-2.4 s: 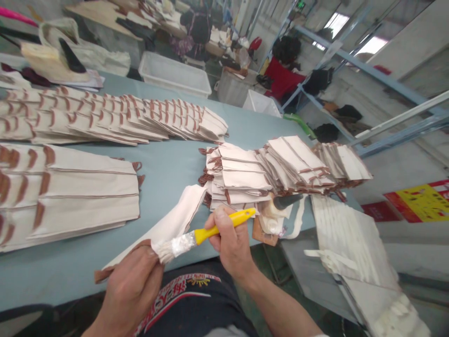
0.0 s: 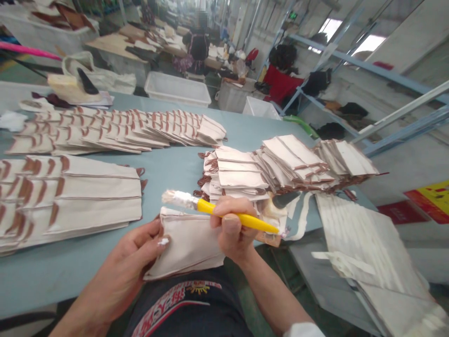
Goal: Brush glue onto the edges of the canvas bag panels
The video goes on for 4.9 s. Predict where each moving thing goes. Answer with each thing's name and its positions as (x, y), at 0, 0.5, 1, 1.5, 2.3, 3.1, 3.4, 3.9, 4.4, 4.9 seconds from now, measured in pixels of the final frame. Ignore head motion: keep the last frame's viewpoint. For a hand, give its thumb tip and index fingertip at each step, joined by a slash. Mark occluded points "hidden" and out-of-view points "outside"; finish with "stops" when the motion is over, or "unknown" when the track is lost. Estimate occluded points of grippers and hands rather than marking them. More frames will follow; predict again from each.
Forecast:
yellow-handled glue brush: (216, 211) (229, 240) (217, 219) (223, 180) (206, 267) (208, 260) (197, 240) (201, 219) (215, 209) (190, 195)
cream canvas bag panel with brown trim: (186, 245) (182, 245) (176, 243) (190, 231) (185, 236) (178, 227) (180, 224) (181, 243) (186, 240) (177, 235)
right hand: (217, 217)/(204, 222) (204, 260)/(198, 249) (205, 224)/(194, 220) (219, 175)/(210, 179) (184, 287)/(174, 279) (205, 257)/(190, 265) (208, 236)/(189, 247) (195, 226)/(184, 229) (208, 207)/(193, 213) (187, 192)/(179, 189)

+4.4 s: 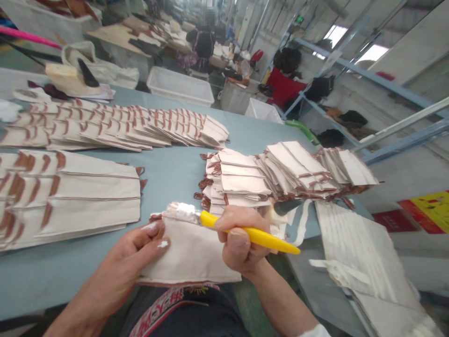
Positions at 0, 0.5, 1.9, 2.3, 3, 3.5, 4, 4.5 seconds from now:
yellow-handled glue brush: (230, 227) (198, 206) (194, 250) (220, 212) (207, 225) (207, 214) (200, 244) (198, 220)
cream canvas bag panel with brown trim: (189, 251) (182, 248) (179, 221) (182, 228) (185, 241) (187, 243) (180, 240) (171, 237)
left hand: (172, 237)/(174, 238) (174, 232)/(181, 228) (172, 236)/(169, 250) unknown
right hand: (223, 226)/(205, 230) (195, 203)/(186, 199) (194, 252)/(182, 258) (218, 215)/(203, 222) (202, 221)/(190, 227) (200, 213)/(191, 224) (176, 254)/(178, 247) (193, 230)/(181, 225)

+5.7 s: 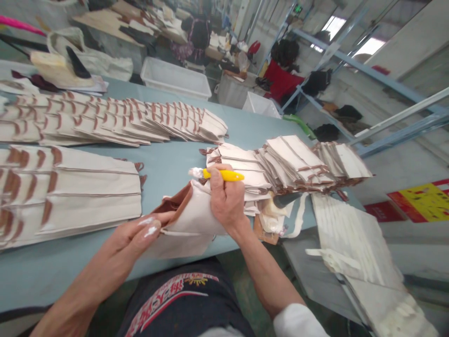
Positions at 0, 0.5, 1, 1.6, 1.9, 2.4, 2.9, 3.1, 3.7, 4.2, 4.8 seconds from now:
yellow-handled glue brush: (216, 175) (228, 195) (206, 276) (203, 286) (213, 252) (220, 279) (218, 250) (220, 225) (217, 223) (234, 252) (218, 227)
cream canvas bag panel with brown trim: (191, 221) (186, 232) (182, 229) (187, 232) (186, 230) (177, 228) (179, 225) (182, 225) (180, 236) (198, 267) (200, 265)
left hand: (163, 226)/(176, 221) (170, 235)/(171, 248) (160, 245)/(161, 262) (161, 249)/(166, 260) (161, 251)/(163, 268) (160, 255)/(165, 271) (161, 251)/(172, 258) (164, 249)/(172, 260) (170, 247)/(175, 252) (179, 258)/(183, 252) (182, 267)/(179, 256)
right hand: (213, 171)/(204, 175) (220, 193)/(209, 196) (178, 296)/(177, 282) (171, 305)/(176, 289) (206, 251)/(192, 255) (205, 290)/(194, 292) (210, 242)/(200, 253) (228, 207)/(217, 225) (229, 202)/(218, 220) (230, 259)/(212, 262) (214, 237)/(201, 240)

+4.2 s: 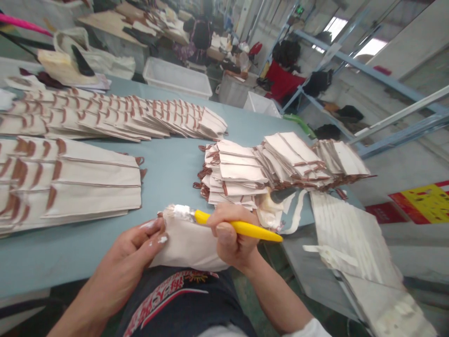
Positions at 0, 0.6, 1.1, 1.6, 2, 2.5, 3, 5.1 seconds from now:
yellow-handled glue brush: (221, 223) (208, 203) (203, 197) (259, 187) (245, 191) (198, 197) (249, 205) (216, 198)
cream canvas bag panel with brown trim: (191, 243) (194, 244) (190, 236) (132, 188) (115, 152) (103, 179) (106, 173) (106, 173)
cream canvas bag panel with brown trim: (241, 163) (241, 163) (241, 163) (241, 163) (241, 163) (241, 163) (241, 163) (192, 229)
left hand: (172, 233)/(178, 233) (175, 243)/(174, 236) (171, 231)/(174, 228) (159, 156)/(157, 165) (116, 163)/(115, 157) (49, 214)/(70, 201) (156, 198)/(151, 181) unknown
right hand: (217, 227)/(201, 233) (203, 208)/(193, 216) (202, 192)/(190, 199) (262, 177)/(255, 185) (250, 178)/(244, 189) (197, 184)/(197, 197) (265, 197)/(252, 207) (205, 205)/(197, 198)

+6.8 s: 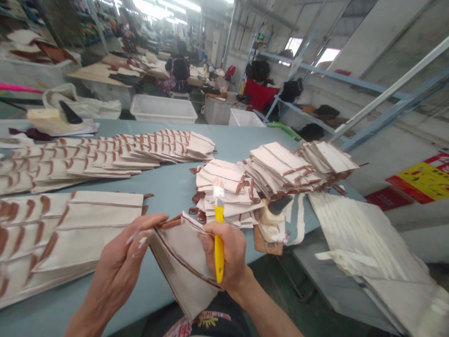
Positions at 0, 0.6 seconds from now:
yellow-handled glue brush: (219, 229) (220, 252)
left hand: (149, 232)/(164, 220) (168, 279)/(174, 266)
right hand: (202, 235)/(199, 234) (204, 268)/(195, 271)

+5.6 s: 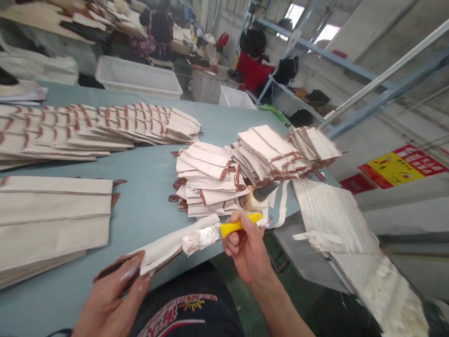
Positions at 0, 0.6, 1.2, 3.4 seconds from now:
yellow-handled glue brush: (223, 230) (181, 283) (169, 316) (179, 254)
cream canvas bag panel with brown trim: hidden (133, 274) (123, 265) hidden
right hand: (241, 212)/(232, 223) (206, 248)/(195, 266) (184, 289)/(186, 302) (195, 225)/(194, 246)

